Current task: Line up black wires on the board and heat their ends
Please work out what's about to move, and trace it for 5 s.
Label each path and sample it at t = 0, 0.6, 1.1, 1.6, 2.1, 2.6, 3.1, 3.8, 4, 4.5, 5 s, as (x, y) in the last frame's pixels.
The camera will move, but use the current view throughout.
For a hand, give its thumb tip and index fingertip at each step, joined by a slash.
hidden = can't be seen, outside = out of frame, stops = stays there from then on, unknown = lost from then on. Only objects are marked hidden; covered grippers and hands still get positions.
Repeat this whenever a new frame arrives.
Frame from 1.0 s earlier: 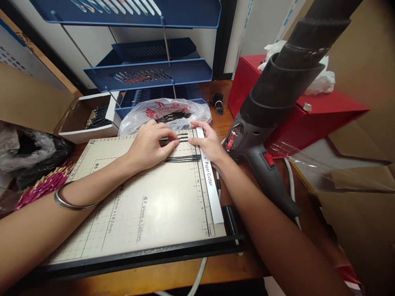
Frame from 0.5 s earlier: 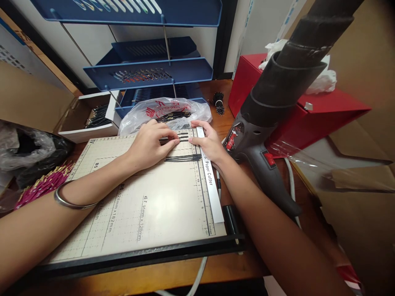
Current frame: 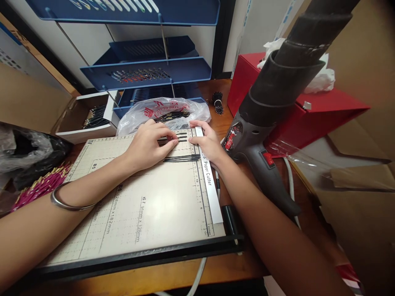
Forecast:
black wire with sleeved end: hidden (189, 155) (187, 155) (184, 151) (183, 149) (182, 147) stops
left hand: (178, 140)/(174, 144) (185, 153)/(184, 158) (181, 153)/(183, 157) (178, 151)/(178, 155) (179, 147)/(177, 151) (178, 145)/(175, 149) (178, 148)/(177, 148) (178, 145)/(175, 149) stops

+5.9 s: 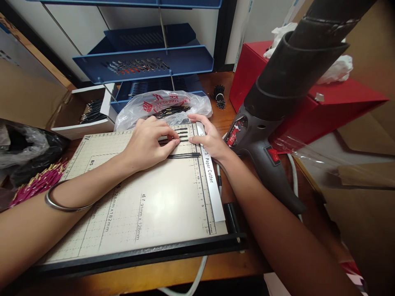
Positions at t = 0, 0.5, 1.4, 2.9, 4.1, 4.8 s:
black wire with sleeved end: hidden hidden hidden (190, 156) (186, 149) (186, 151)
left hand: (178, 139)/(175, 143) (178, 139)/(175, 143) (179, 140)/(175, 143) (186, 156)/(183, 156) (183, 147)/(178, 150) (183, 150)/(180, 153)

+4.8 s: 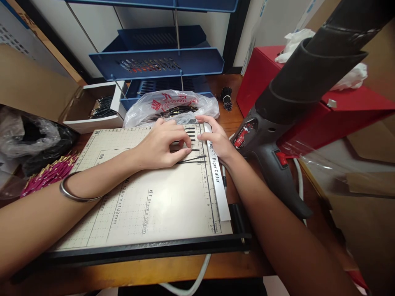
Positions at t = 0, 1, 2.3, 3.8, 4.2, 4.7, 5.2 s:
left hand: (190, 149)/(187, 151) (187, 146)/(185, 148) stops
right hand: (198, 137)/(196, 118) (194, 144)/(199, 119) (193, 145)/(199, 119) (197, 145)/(197, 120) stops

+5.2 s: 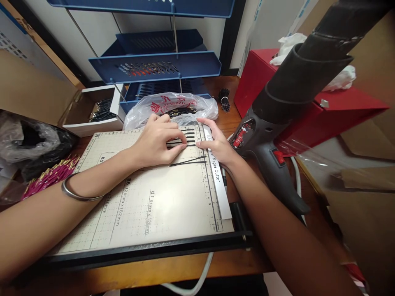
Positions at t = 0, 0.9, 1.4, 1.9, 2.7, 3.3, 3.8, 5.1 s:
black wire with sleeved end: (196, 158) (196, 158) (196, 158) (196, 158) (194, 158) (189, 152) (191, 150) (186, 151)
left hand: (185, 145)/(182, 147) (185, 145)/(183, 147) (185, 145)/(183, 148) (189, 148)/(184, 149) (188, 157)/(187, 160) (184, 151)/(178, 152) (186, 150)/(182, 153) (179, 141)/(179, 148)
right hand: (196, 145)/(196, 120) (197, 146)/(197, 120) (196, 145)/(197, 121) (197, 144)/(196, 121) (198, 144)/(197, 122) (198, 147)/(196, 120) (198, 148)/(194, 119) (190, 151)/(193, 116)

